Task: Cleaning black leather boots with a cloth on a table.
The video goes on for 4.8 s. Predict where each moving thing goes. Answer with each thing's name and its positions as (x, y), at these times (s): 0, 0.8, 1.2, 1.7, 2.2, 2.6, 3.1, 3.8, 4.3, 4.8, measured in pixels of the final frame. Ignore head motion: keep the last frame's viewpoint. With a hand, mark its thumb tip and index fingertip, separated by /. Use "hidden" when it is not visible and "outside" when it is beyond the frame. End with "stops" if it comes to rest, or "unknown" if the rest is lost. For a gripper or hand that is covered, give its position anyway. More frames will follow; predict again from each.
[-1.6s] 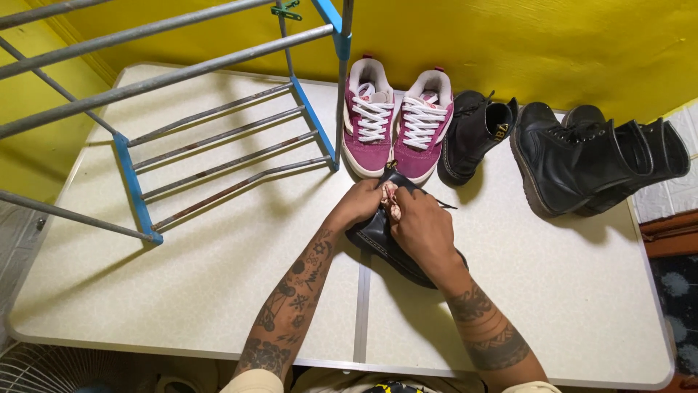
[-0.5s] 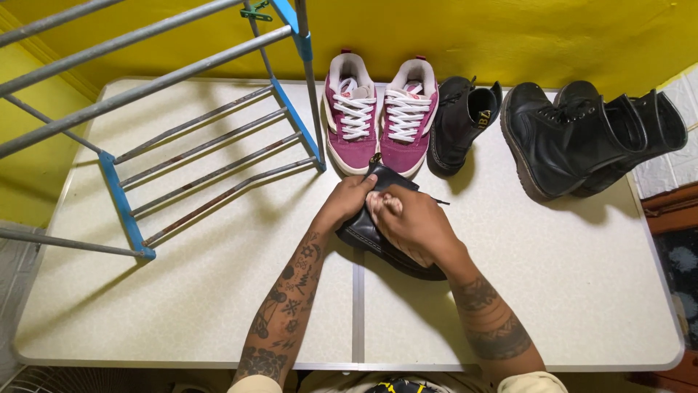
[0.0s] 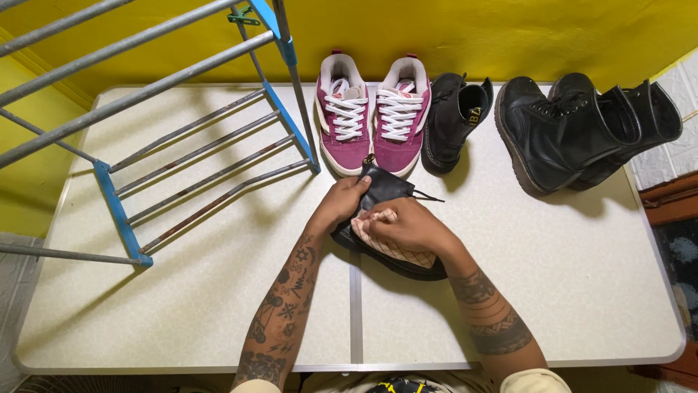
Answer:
pink checked cloth: (384, 235) (386, 227) (376, 227) (382, 204) (381, 219) (380, 238) (376, 237) stops
right hand: (370, 221)/(367, 215) (365, 214)/(362, 203) (362, 225)/(360, 217) (369, 198)/(372, 191) (367, 208)/(369, 197) (364, 230)/(362, 219) (361, 228)/(360, 219) (364, 217)/(361, 210) (362, 223)/(365, 212) (364, 222)/(366, 214)

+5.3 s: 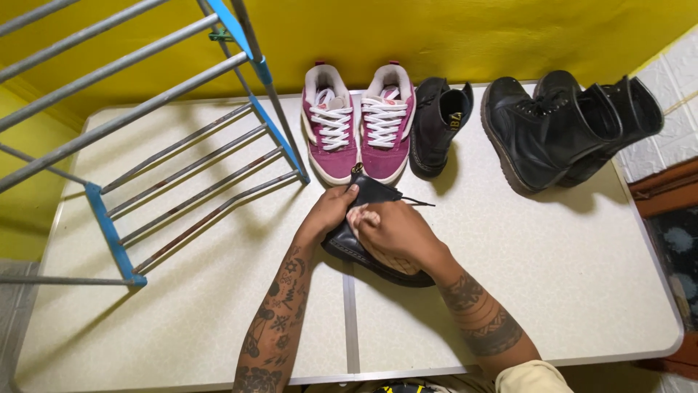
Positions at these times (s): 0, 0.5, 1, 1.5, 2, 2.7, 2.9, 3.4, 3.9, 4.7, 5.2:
pink checked cloth: (369, 230) (367, 221) (373, 224) (367, 220) (367, 239) (365, 231) (363, 214) (362, 208) (358, 233) (365, 228) (367, 247)
left hand: (356, 186)/(364, 198) (353, 184)/(364, 196) (355, 182)/(363, 194) (357, 184)/(361, 201) (357, 184)/(363, 203) (356, 187)/(363, 200) (354, 184)/(361, 198) (354, 185)/(362, 199) (358, 189)/(362, 207) (351, 190)/(355, 201) (344, 197)/(347, 204)
right hand: (357, 219)/(360, 218) (355, 208)/(358, 204) (357, 214)/(362, 205) (351, 215)/(361, 210) (354, 238)/(361, 226) (356, 233)/(361, 225) (354, 211)/(362, 203) (352, 215)/(361, 212) (352, 238)/(358, 229) (353, 227)/(357, 218) (356, 250)/(363, 241)

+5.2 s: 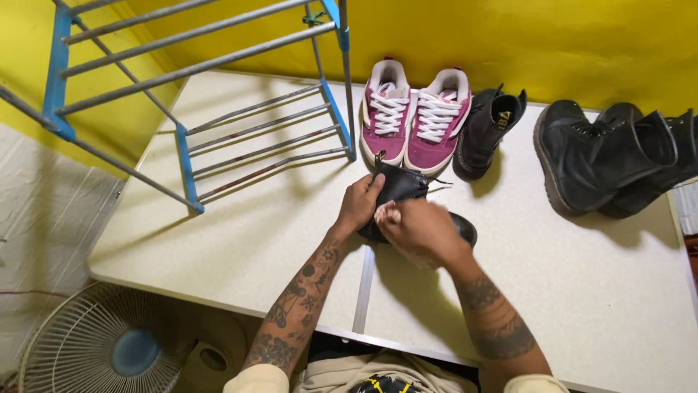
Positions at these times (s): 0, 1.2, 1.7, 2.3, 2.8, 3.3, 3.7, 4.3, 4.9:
black leather lace-up boot: (401, 203) (411, 200) (410, 198) (409, 202) (410, 198) (413, 194) (421, 198) (416, 202) (397, 203)
pink checked cloth: (389, 219) (396, 176) (410, 171) (411, 174) (399, 189) (392, 208) (400, 191) (410, 186) (400, 189)
left hand: (381, 176)/(383, 185) (396, 145)/(395, 172) (397, 140)/(406, 161) (397, 145)/(399, 167) (398, 146)/(399, 166) (400, 146)/(402, 167) (401, 149)/(403, 166) (403, 152)/(398, 170) (400, 152)/(400, 172)
right hand: (378, 218)/(387, 214) (388, 188)/(405, 154) (404, 165)/(420, 133) (403, 177)/(419, 146) (397, 192)/(407, 163) (390, 205)/(396, 181) (400, 191)/(414, 163) (407, 183)/(424, 155) (397, 185)/(415, 158)

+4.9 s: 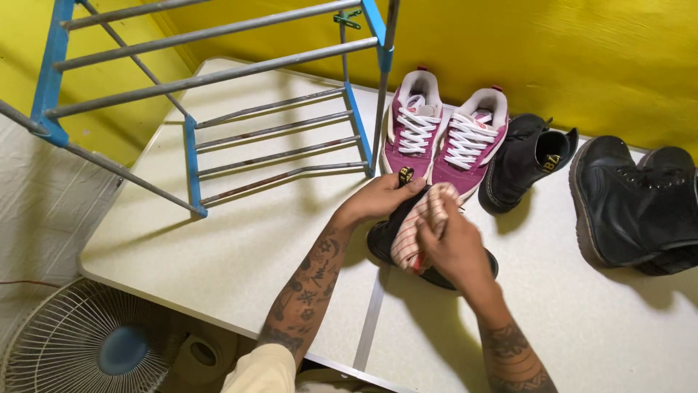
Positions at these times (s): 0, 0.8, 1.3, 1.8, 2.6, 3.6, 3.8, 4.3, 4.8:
black leather lace-up boot: (414, 236) (434, 232) (450, 233) (419, 251) (417, 245) (412, 214) (406, 216) (409, 222) (406, 210)
pink checked cloth: (421, 225) (396, 247) (560, 212) (428, 216) (466, 210) (445, 209) (466, 226) (443, 229) (461, 217)
left hand: (422, 181)/(419, 201) (421, 178)/(419, 191) (437, 211)/(433, 200) (391, 193)/(394, 183) (423, 218)/(411, 202) (398, 156)/(411, 173) (391, 157)/(402, 173) (411, 164)/(413, 190) (395, 154)/(391, 182)
right hand: (417, 221)/(439, 192) (392, 246)/(408, 218) (550, 228)/(549, 184) (439, 236)/(425, 209) (459, 205)/(461, 188) (434, 240)/(430, 204) (462, 239)/(455, 209) (431, 233)/(435, 218) (448, 217)/(450, 197)

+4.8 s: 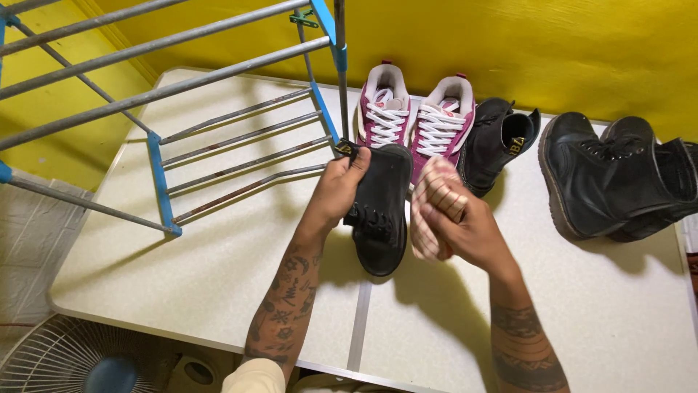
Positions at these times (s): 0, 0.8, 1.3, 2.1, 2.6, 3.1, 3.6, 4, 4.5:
black leather lace-up boot: (382, 205) (393, 217) (401, 190) (377, 191) (345, 177) (348, 174) (350, 176) (353, 181) (358, 183)
pink checked cloth: (435, 207) (424, 205) (438, 189) (461, 205) (420, 214) (407, 222) (398, 244) (439, 215) (431, 211)
left hand: (365, 149)/(364, 178) (389, 160)/(400, 175) (373, 159)/(385, 165) (352, 143)/(339, 163) (308, 133)/(301, 167) (309, 132)/(302, 170) (318, 133)/(305, 170) (319, 132)/(305, 171) (326, 133)/(306, 174)
right hand: (423, 209)/(423, 188) (415, 222)/(426, 186) (424, 227)/(435, 189) (440, 218)/(452, 211) (419, 215)/(411, 204) (406, 227)/(400, 218) (392, 252)/(390, 235) (439, 215)/(439, 201) (438, 213)/(429, 196)

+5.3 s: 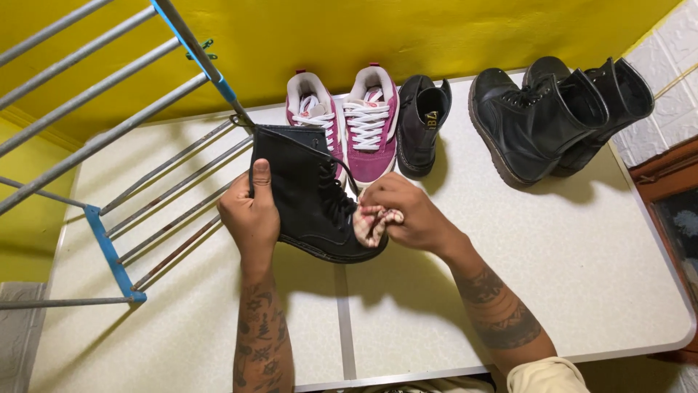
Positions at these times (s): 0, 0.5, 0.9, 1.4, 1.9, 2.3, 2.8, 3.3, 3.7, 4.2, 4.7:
pink checked cloth: (374, 222) (380, 212) (361, 234) (364, 239) (371, 234) (378, 214) (373, 219) (363, 245) (376, 228) (383, 212) (382, 214)
left hand: (261, 159)/(262, 196) (258, 161)/(259, 197) (255, 163)/(257, 197) (254, 162)/(258, 199) (255, 162)/(255, 202) (254, 162)/(250, 206) (248, 163)/(248, 207) stops
right hand: (381, 217)/(367, 210) (384, 208)/(370, 197) (366, 233)/(354, 227) (363, 243)/(355, 233) (372, 235)/(364, 227) (377, 211)/(369, 201) (375, 216)/(364, 206) (365, 245)/(354, 236) (377, 224)/(369, 215) (390, 211)/(373, 199) (384, 210)/(374, 200)

